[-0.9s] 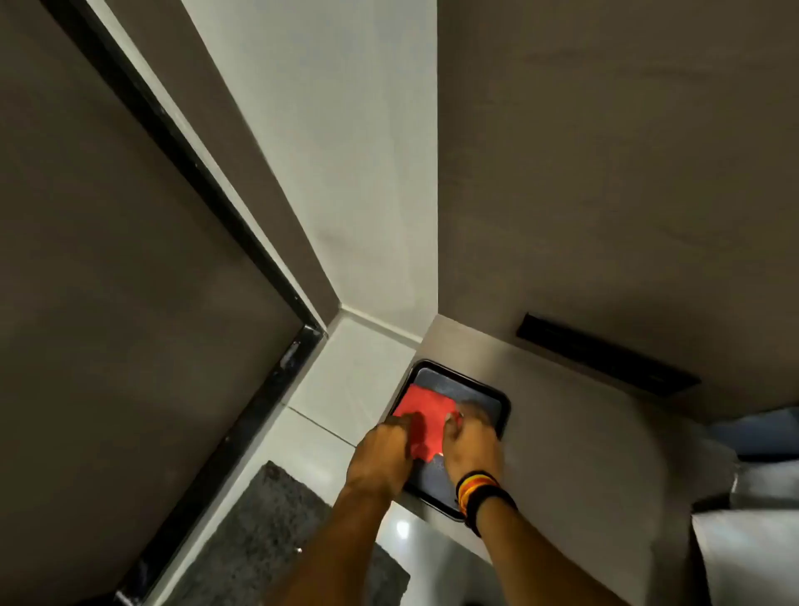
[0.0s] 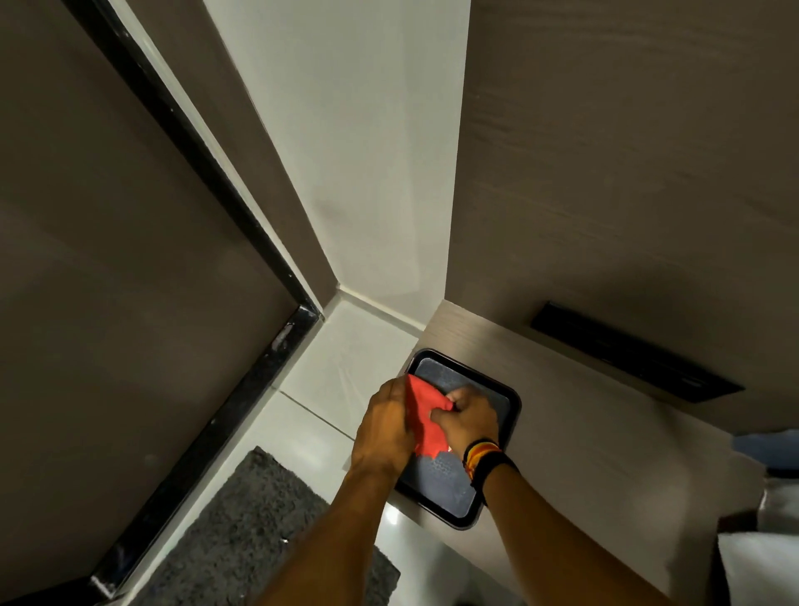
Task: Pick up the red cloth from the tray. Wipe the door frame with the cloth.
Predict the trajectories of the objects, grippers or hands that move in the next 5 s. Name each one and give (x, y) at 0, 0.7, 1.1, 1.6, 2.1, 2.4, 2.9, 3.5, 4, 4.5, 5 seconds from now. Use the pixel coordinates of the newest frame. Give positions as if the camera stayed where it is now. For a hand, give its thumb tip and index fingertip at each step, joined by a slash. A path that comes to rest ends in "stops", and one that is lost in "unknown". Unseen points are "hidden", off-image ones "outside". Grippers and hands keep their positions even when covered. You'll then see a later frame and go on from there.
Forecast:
folded red cloth: (426, 416) (422, 432) outside hidden hidden hidden hidden hidden hidden hidden hidden
left hand: (407, 418)/(404, 374) (405, 428)/(397, 414) outside unknown
right hand: (434, 416)/(443, 411) (435, 429)/(438, 416) outside unknown

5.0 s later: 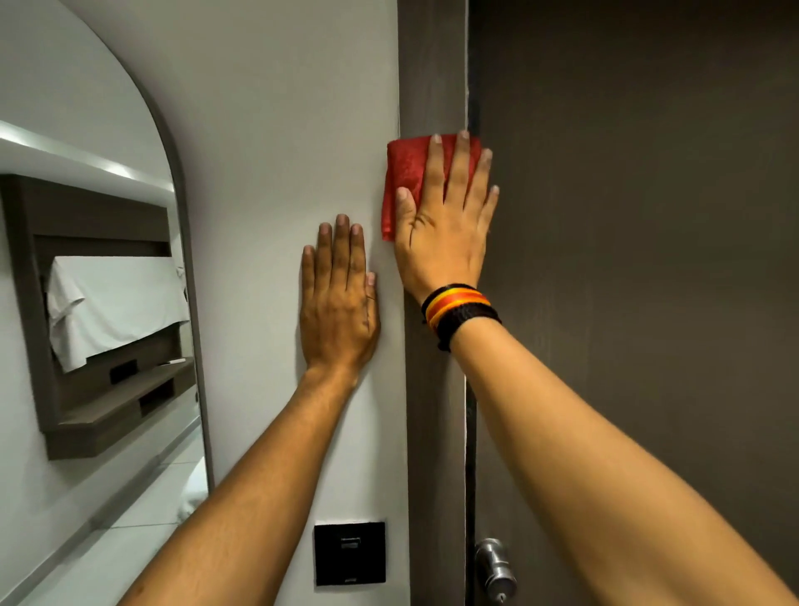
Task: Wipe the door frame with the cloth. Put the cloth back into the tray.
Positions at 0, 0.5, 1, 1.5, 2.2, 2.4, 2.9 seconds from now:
folded red cloth: (431, 186) (433, 152) (436, 295) (441, 393) (508, 400) (644, 430) outside
left hand: (363, 270)/(345, 228) (364, 273)/(345, 228) (366, 282)/(350, 238) (428, 399)/(398, 369) (470, 399)/(453, 375) (597, 423)/(590, 405) outside
right hand: (408, 192)/(444, 147) (408, 157)/(443, 109) (415, 308)/(446, 261) (435, 403)/(444, 349) (532, 403)/(538, 392) (682, 428)/(678, 414) outside

